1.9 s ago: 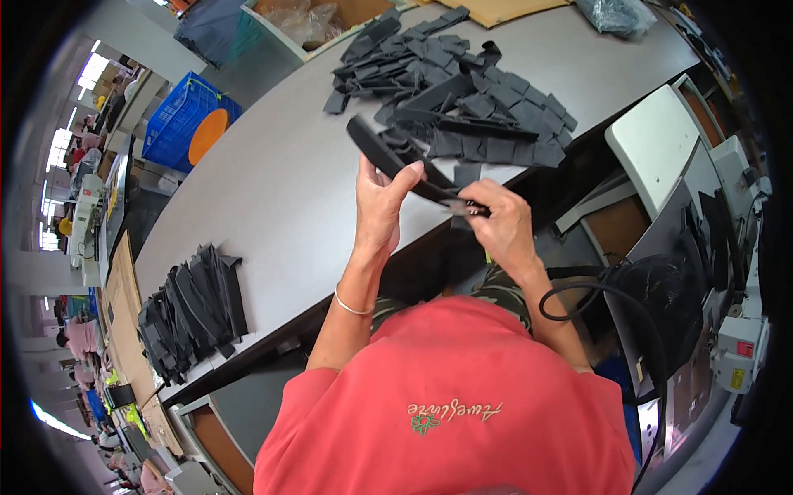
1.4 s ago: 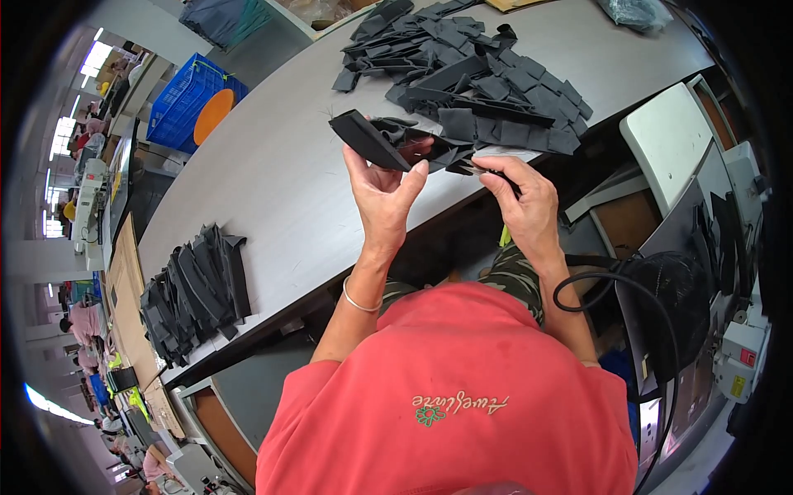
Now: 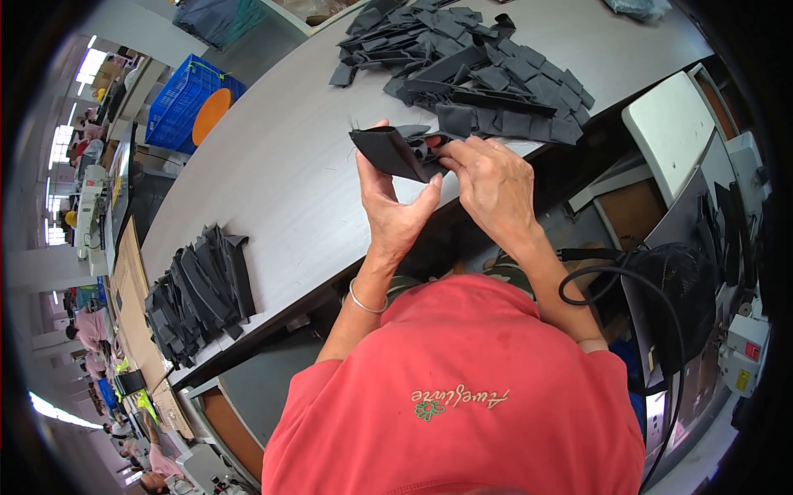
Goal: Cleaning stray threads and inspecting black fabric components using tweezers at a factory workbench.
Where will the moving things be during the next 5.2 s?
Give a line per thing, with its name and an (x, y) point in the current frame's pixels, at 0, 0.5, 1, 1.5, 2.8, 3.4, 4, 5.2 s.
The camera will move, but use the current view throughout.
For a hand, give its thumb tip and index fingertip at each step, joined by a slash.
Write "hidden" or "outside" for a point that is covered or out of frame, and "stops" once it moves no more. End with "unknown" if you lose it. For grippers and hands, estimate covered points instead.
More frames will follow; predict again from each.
black fabric strap component: (396, 151) (394, 146) (427, 185) (432, 198) (430, 222) (430, 228) (423, 194) (424, 172)
thread snips with yellow ribbon: (446, 156) (465, 165) (465, 162) (485, 133) (461, 160) (478, 145) (458, 206) (446, 182)
left hand: (440, 180)/(381, 124) (408, 151)/(370, 122) (427, 169)/(405, 131) (435, 180)/(433, 149) (435, 204)/(447, 169) (435, 205)/(450, 177) (425, 182)/(413, 145) (433, 192)/(416, 140)
right hand: (448, 159)/(450, 156) (468, 165)/(458, 154) (448, 169)/(453, 153) (469, 144)/(474, 117) (464, 163)/(450, 151) (468, 169)/(458, 139) (451, 214)/(438, 190) (444, 179)/(442, 172)

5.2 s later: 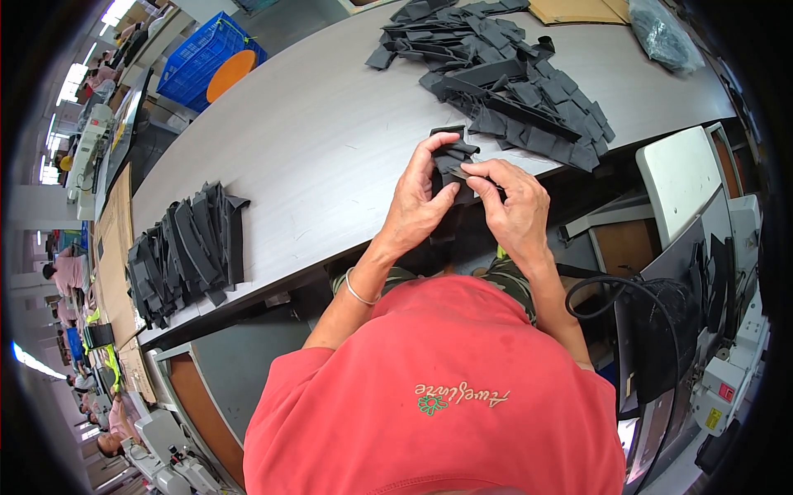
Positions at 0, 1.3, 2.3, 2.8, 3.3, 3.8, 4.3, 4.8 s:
black fabric strap component: (451, 167) (451, 171) (456, 168) (468, 186) (472, 176) (447, 180) (454, 188) (455, 190)
thread snips with yellow ribbon: (473, 181) (522, 148) (499, 178) (505, 169) (527, 140) (479, 192) (480, 168) (484, 171)
left hand: (457, 188)/(450, 135) (465, 187)/(461, 146) (470, 184)/(465, 145) (475, 204)/(471, 161) (465, 184)/(466, 165) (439, 156)/(449, 168) (447, 166)/(455, 173) (448, 170)/(451, 182)
right hand: (472, 178)/(471, 171) (504, 154)/(509, 132) (496, 177)/(496, 167) (487, 161)/(494, 148) (502, 138)/(502, 145) (467, 196)/(460, 177) (493, 169)/(483, 156) (496, 170)/(488, 163)

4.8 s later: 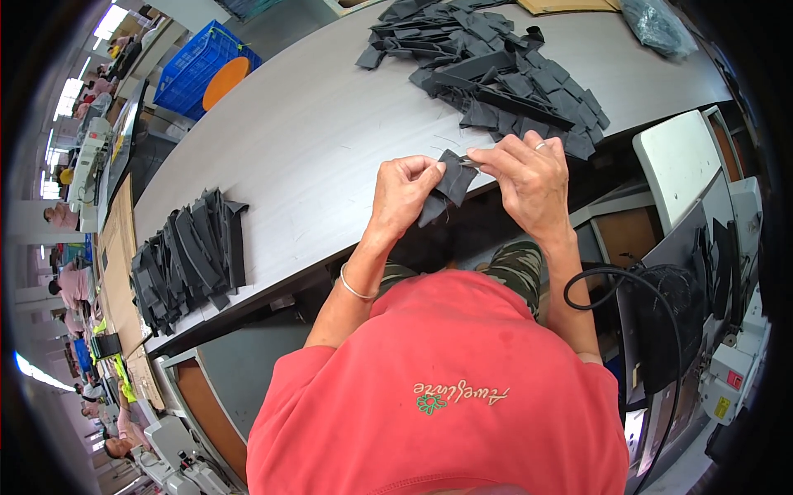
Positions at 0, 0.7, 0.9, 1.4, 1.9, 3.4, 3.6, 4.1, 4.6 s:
black fabric strap component: (449, 184) (450, 188) (440, 183) (446, 185) (442, 178) (448, 142) (437, 136) (425, 157) (447, 137)
thread snips with yellow ribbon: (476, 163) (475, 162) (499, 154) (483, 167) (508, 160) (476, 166) (473, 179) (462, 191) (487, 170)
left hand: (440, 165)/(444, 176) (440, 169)/(443, 180) (432, 163)/(438, 175) (430, 158)/(442, 171) (422, 152)/(436, 166) (453, 182)/(438, 158) (444, 170)/(416, 146) (425, 168)/(417, 156) (434, 144)/(445, 129)
right hand: (488, 162)/(479, 154) (489, 161)/(480, 155) (499, 159)/(493, 145) (482, 169)/(478, 155) (501, 165)/(498, 147) (452, 179)/(454, 152) (451, 186)/(455, 178) (442, 199)/(449, 183) (468, 174)/(472, 159)

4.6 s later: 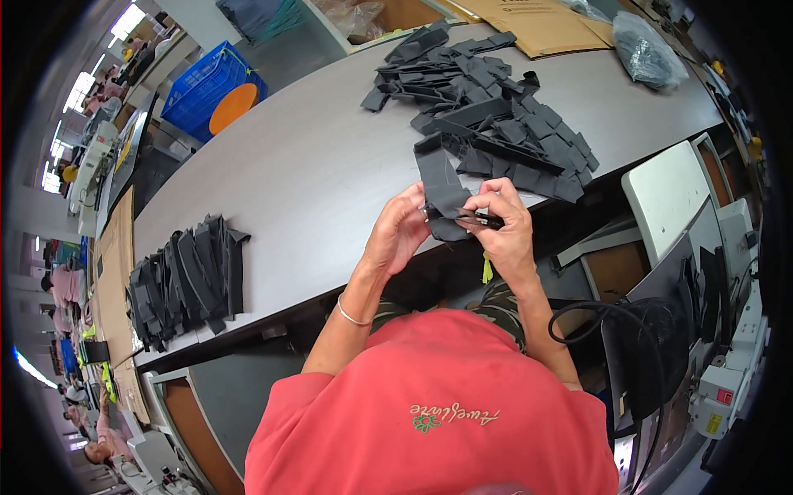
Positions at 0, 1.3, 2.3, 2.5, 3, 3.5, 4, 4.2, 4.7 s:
black fabric strap component: (442, 188) (440, 188) (454, 195) (435, 204) (432, 205) (432, 206) (430, 208) stops
thread snips with yellow ribbon: (478, 219) (455, 210) (474, 215) (464, 221) (480, 218) (459, 220) (462, 221) (473, 219) (448, 219)
left hand: (429, 195)/(440, 180) (444, 221)/(443, 208) (423, 187)/(408, 159) (438, 191)/(425, 166) (444, 205)/(422, 197) (443, 204)/(422, 199) (438, 203)/(420, 198) (432, 204)/(422, 196) (426, 212)/(416, 198)
right hand: (460, 222)/(465, 209) (453, 210)/(451, 201) (451, 223)/(463, 173) (447, 227)/(447, 186) (473, 224)/(474, 210) (465, 227)/(463, 219) (465, 225)/(464, 218) (466, 222)/(466, 214) (448, 223)/(447, 217)

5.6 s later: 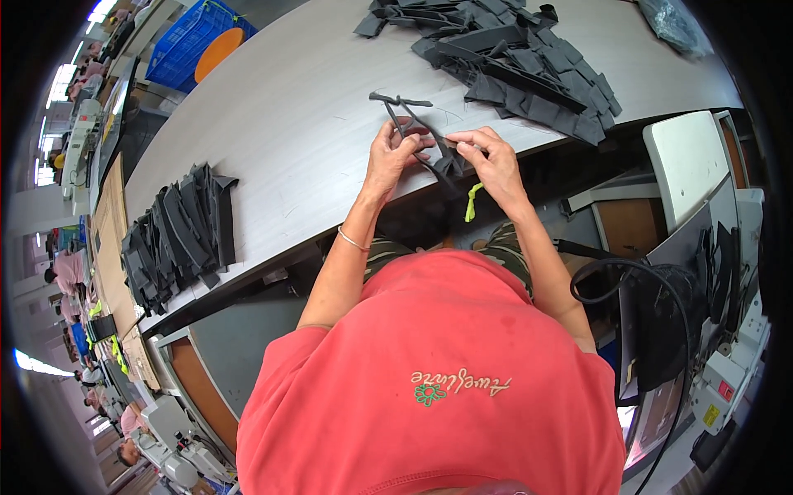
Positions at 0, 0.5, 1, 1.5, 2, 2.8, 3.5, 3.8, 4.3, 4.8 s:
black fabric strap component: (425, 139) (421, 142) (441, 135) (439, 137) (434, 142) (441, 135) (122, 196) (146, 243) (152, 235) (152, 235)
thread snips with yellow ribbon: (465, 145) (465, 142) (457, 149) (473, 150) (493, 142) (470, 119) (529, 134) (536, 130) (504, 118) (499, 119)
black fabric strap component: (537, 87) (537, 87) (537, 87) (537, 87) (537, 87) (537, 87) (537, 87) (537, 87) (528, 85) (503, 22)
left hand: (418, 135)/(413, 125) (424, 143)/(416, 119) (441, 156)/(429, 120) (439, 162)/(427, 121) (426, 162)/(421, 117) (441, 170)/(423, 119) (166, 188)/(142, 179) (198, 182)/(174, 180) (473, 86)/(483, 64) (490, 42)/(480, 40)
right hand: (460, 149)/(451, 139) (453, 148)/(451, 122) (459, 157)/(453, 134) (453, 148)/(453, 142) (465, 139)/(467, 144) (477, 128)/(474, 113) (520, 135)/(518, 121) (526, 130)/(526, 115) (501, 130)/(505, 110) (494, 130)/(498, 110)

